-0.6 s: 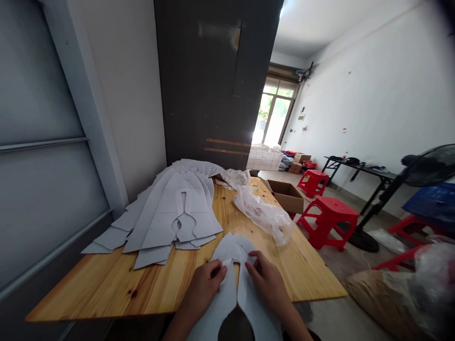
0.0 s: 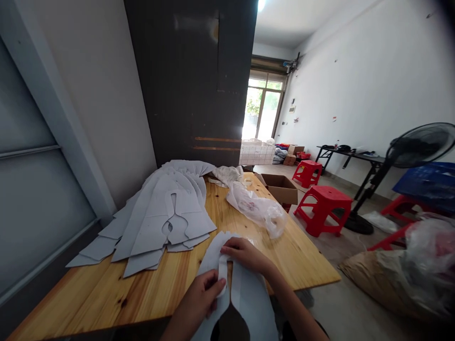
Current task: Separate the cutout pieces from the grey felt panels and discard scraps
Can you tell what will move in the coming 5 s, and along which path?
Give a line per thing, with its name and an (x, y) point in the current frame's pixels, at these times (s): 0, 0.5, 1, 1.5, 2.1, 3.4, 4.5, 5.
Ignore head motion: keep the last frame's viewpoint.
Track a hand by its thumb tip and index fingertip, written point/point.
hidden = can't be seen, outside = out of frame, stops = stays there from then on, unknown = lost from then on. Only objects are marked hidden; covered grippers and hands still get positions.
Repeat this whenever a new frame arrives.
grey felt panel with keyhole cutout: (240, 282) (243, 284) (231, 275) (228, 276) (230, 275) (224, 280) stops
narrow white strip: (223, 271) (229, 272) (225, 259) (212, 265) (215, 266) (210, 268) (208, 269) (209, 265)
left hand: (229, 273)/(218, 290) (226, 270)/(216, 295) (208, 251)/(205, 269) (206, 263)/(203, 277) (208, 277)/(205, 290) (197, 283)/(195, 293) (198, 284)/(196, 287) unknown
right hand: (221, 248)/(226, 257) (234, 249)/(238, 254) (236, 241)/(237, 245) (219, 244)/(221, 245) (218, 244)/(222, 246) (213, 249)/(216, 249) (210, 251)/(213, 248) (210, 252)/(212, 247)

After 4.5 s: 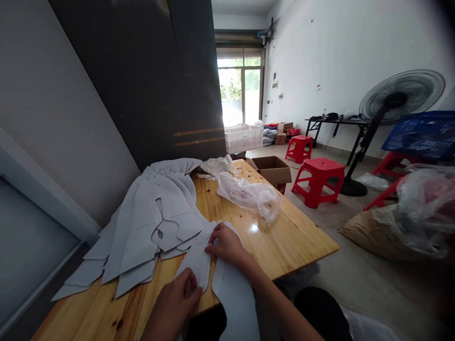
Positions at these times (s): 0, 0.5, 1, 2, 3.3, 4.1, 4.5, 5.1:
narrow white strip: (205, 271) (205, 267) (205, 268) (206, 266) (210, 284) stops
right hand: (206, 251)/(208, 247) (206, 253)/(206, 246) (205, 250)/(206, 246) (204, 248)/(205, 243) (224, 247)/(227, 255) (225, 250)/(227, 256) (225, 253)/(228, 257) (222, 253)/(227, 257)

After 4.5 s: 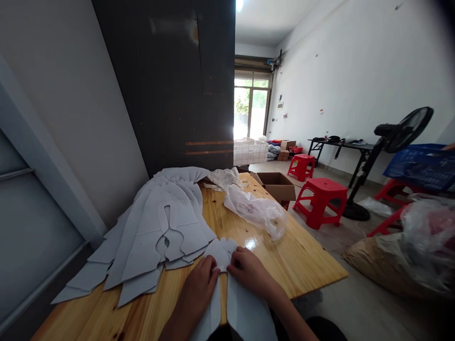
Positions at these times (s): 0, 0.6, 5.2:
left hand: (216, 266)/(218, 272) (216, 265)/(216, 276) outside
right hand: (231, 267)/(234, 272) (229, 268)/(234, 272) outside

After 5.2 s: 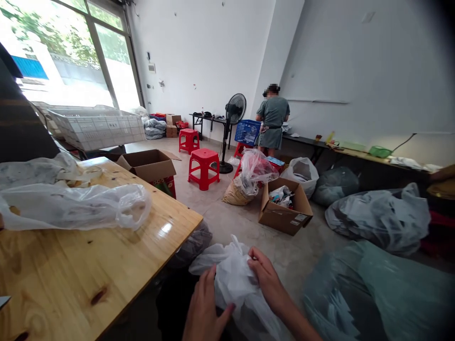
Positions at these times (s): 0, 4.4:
left hand: (223, 300)/(217, 268) outside/(34, 314)
right hand: (247, 261)/(250, 268) (74, 212)/(83, 210)

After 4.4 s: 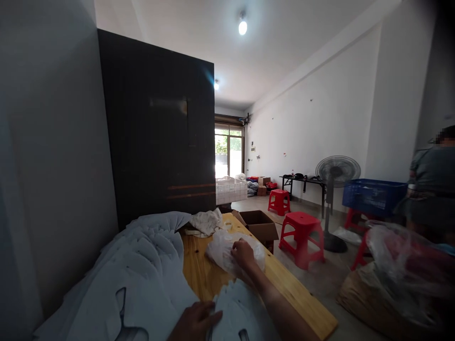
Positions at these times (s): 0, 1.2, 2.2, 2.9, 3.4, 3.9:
narrow white strip: hidden (210, 267) (198, 287) (202, 291) hidden hidden
left hand: outside/(221, 318) (200, 276)/(199, 289) (202, 284)/(199, 306) (203, 285)/(205, 307) (203, 286)/(201, 309) (203, 287)/(200, 310)
right hand: (230, 247)/(233, 247) (220, 246)/(221, 252) (199, 292)/(205, 303) (203, 295)/(209, 303) (202, 298)/(207, 306) unknown

